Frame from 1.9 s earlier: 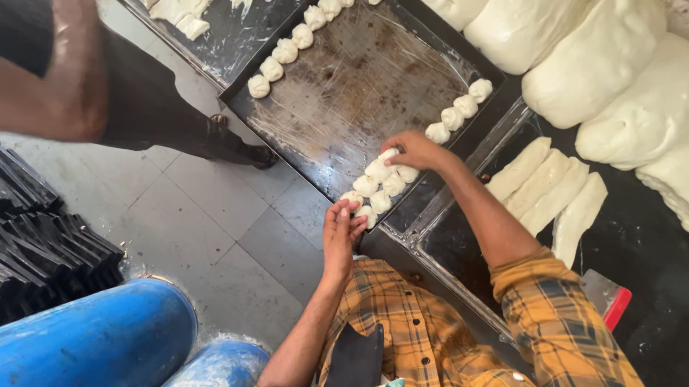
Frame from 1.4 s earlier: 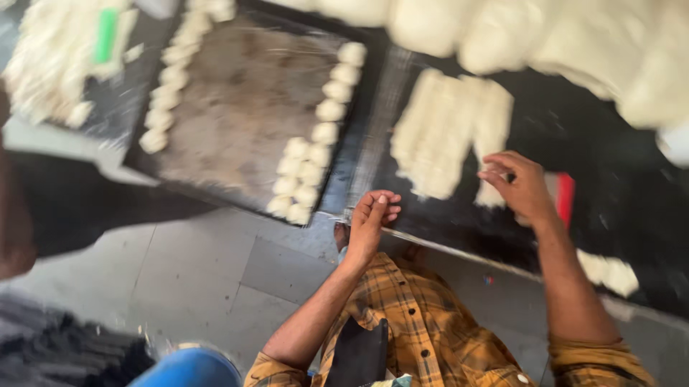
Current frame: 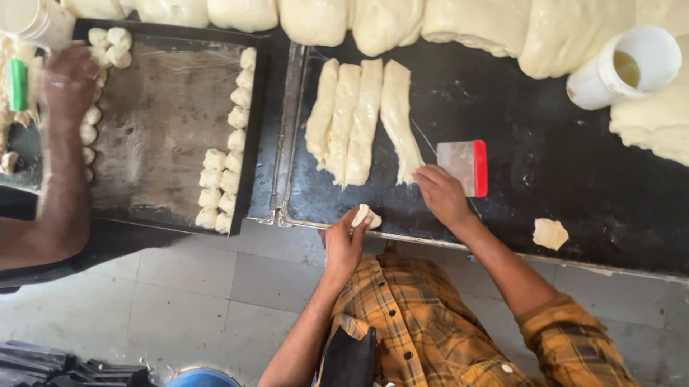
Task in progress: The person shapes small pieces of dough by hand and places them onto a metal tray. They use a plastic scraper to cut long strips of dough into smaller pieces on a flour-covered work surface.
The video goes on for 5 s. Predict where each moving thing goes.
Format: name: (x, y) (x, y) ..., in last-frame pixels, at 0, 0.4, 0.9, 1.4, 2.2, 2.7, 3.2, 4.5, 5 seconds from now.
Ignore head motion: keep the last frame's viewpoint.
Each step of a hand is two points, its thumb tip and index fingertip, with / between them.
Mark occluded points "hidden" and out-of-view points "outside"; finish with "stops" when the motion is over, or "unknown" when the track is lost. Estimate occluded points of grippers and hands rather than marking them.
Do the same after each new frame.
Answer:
small dough piece: (366, 217) (355, 196) (344, 204) (354, 206) (369, 220) (358, 207) (297, 178) (234, 142) (234, 142)
small dough piece: (550, 233) (550, 233) (550, 233) (550, 233) (550, 233) (550, 233) (550, 233) (579, 238) (508, 247)
left hand: (367, 217)/(362, 206) (359, 194)/(363, 188) (360, 204)/(366, 188) (353, 201)/(368, 193) (371, 219)/(374, 196) (357, 211)/(365, 190) (256, 200)/(278, 176) (456, 219)/(465, 222) (485, 253)/(487, 231)
right hand: (418, 183)/(415, 175) (425, 204)/(423, 199) (374, 211)/(368, 206) (359, 226)/(355, 205) (374, 212)/(368, 203) (357, 209)/(361, 167) (303, 176)/(293, 163) (586, 236)/(598, 232) (503, 250)/(511, 231)

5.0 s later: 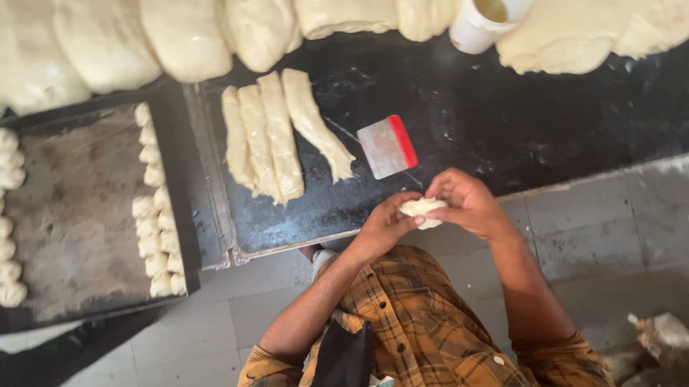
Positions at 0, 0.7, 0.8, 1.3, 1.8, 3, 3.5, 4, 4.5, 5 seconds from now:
small dough piece: (423, 211) (323, 220) (317, 219) (284, 200) (286, 215) (310, 219) (292, 216) (290, 220) (237, 209) (148, 188)
left hand: (420, 220)/(417, 197) (322, 212)/(329, 208) (315, 211)/(323, 207) (293, 196)/(297, 183) (305, 210)/(305, 189) (323, 226)/(316, 204) (284, 215)/(299, 199) (292, 223)/(298, 196) (193, 237)/(204, 208) (194, 273)/(203, 261)
right hand: (432, 211)/(433, 191) (362, 204)/(355, 194) (357, 175)/(354, 168) (357, 190)/(351, 187) (318, 211)/(303, 201) (332, 204)/(324, 196) (312, 243)/(292, 216) (286, 223)/(269, 197) (238, 212)/(224, 205) (145, 190)/(117, 181)

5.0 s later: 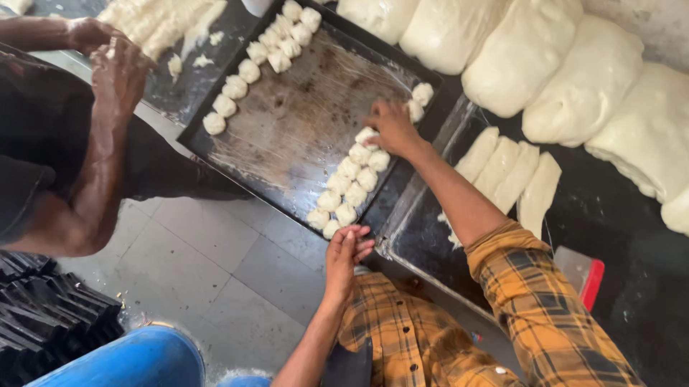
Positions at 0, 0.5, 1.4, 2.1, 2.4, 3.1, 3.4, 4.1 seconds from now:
long dough strip: (517, 180) (517, 180) (494, 240) (398, 287) (400, 278) (521, 332) (553, 350) (565, 364)
left hand: (350, 231)/(359, 227) (443, 244)/(451, 247) (437, 244)/(457, 236) (356, 265)/(404, 269) (366, 245)/(414, 264) (512, 277)/(528, 320) (551, 299)/(561, 340) (540, 303)/(545, 337)
right hand: (367, 136)/(361, 114) (560, 176)/(574, 166) (472, 269)/(473, 253) (463, 252)/(475, 246) (449, 273)/(458, 260) (582, 382)/(585, 364) outside outside

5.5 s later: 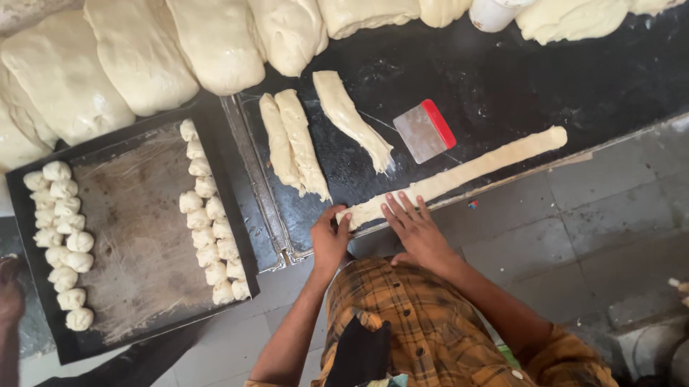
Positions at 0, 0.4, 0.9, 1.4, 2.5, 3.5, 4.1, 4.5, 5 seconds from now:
plastic scraper with red handle: (424, 131) (424, 131) (424, 131) (431, 127) (544, 153) (500, 178) (447, 182) (439, 201) (411, 216)
left hand: (350, 216)/(346, 208) (332, 216)/(327, 202) (333, 215)/(323, 212) (328, 212)/(317, 207) (309, 209)/(311, 217) (314, 205)/(314, 210) (317, 204)/(317, 212) (319, 206)/(314, 208) (323, 210)/(314, 206)
right hand: (389, 262)/(386, 204) (357, 270)/(352, 214) (378, 201)/(397, 163) (425, 125)/(432, 109) (540, 159)/(556, 140) (500, 184)/(514, 165) (450, 186)/(461, 165) (445, 202)/(455, 180) (420, 215)/(429, 192)

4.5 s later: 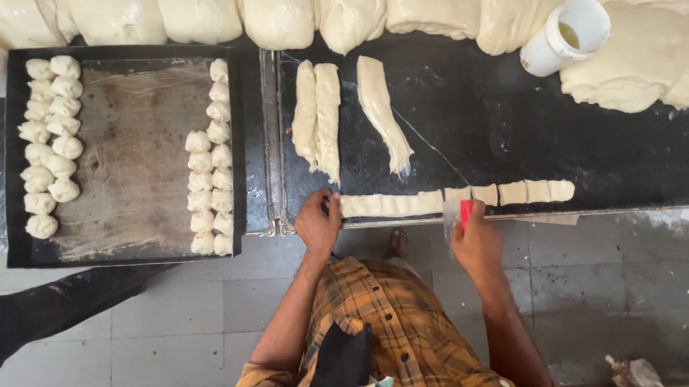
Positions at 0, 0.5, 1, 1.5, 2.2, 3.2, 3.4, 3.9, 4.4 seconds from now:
plastic scraper with red handle: (459, 217) (430, 225) (400, 208) (366, 176) (373, 183) (475, 136) stops
small dough piece: hidden hidden hidden (340, 206) (340, 206) (354, 230) (359, 229) (352, 209) (366, 202)
left hand: (335, 192)/(328, 192) (338, 197)/(328, 190) (338, 201)/(331, 197) (329, 200)/(325, 192) (309, 203)/(311, 192) (343, 235)/(350, 222) (360, 226)/(361, 217) (355, 207)/(354, 197) (360, 198)/(361, 181)
right hand: (457, 220)/(471, 201) (430, 225)/(445, 206) (404, 219)/(418, 193) (373, 189)/(383, 171) (381, 177)/(396, 156) (357, 235)/(354, 217) (385, 214)/(378, 197) (397, 184)/(389, 175) (395, 200)/(385, 183)

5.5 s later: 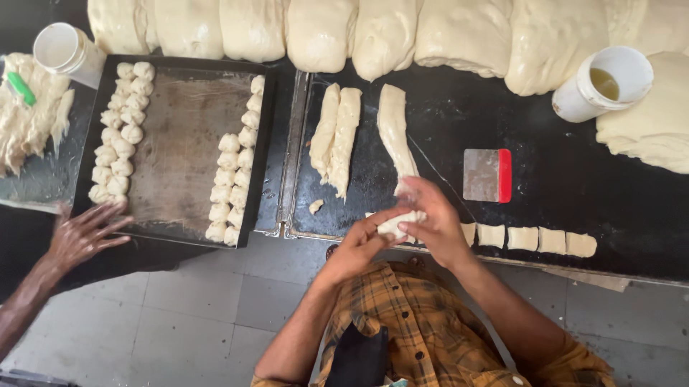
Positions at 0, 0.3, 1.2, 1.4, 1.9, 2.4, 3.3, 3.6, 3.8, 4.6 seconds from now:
small dough piece: (401, 224) (396, 217) (342, 222) (313, 209) (238, 123) (230, 139) stops
small dough piece: (386, 221) (386, 221) (386, 221) (386, 221) (386, 221) (386, 221) (391, 233) (376, 225) (384, 228) (374, 237)
left hand: (393, 234)/(405, 212) (404, 229)/(403, 206) (339, 224)/(354, 207) (285, 210)/(313, 190) (243, 240)/(253, 225) (282, 211)/(294, 203) (388, 232)/(392, 225) (368, 226)/(380, 217) (377, 227)/(387, 216) (374, 237)/(380, 223)
right hand: (403, 229)/(402, 192) (412, 215)/(409, 201) (348, 211)/(332, 187) (325, 209)/(313, 189) (249, 125)/(241, 117) (356, 145)/(357, 135) (388, 220)/(381, 213) (380, 249)/(370, 230) (380, 245)/(376, 230) (366, 240)/(361, 229)

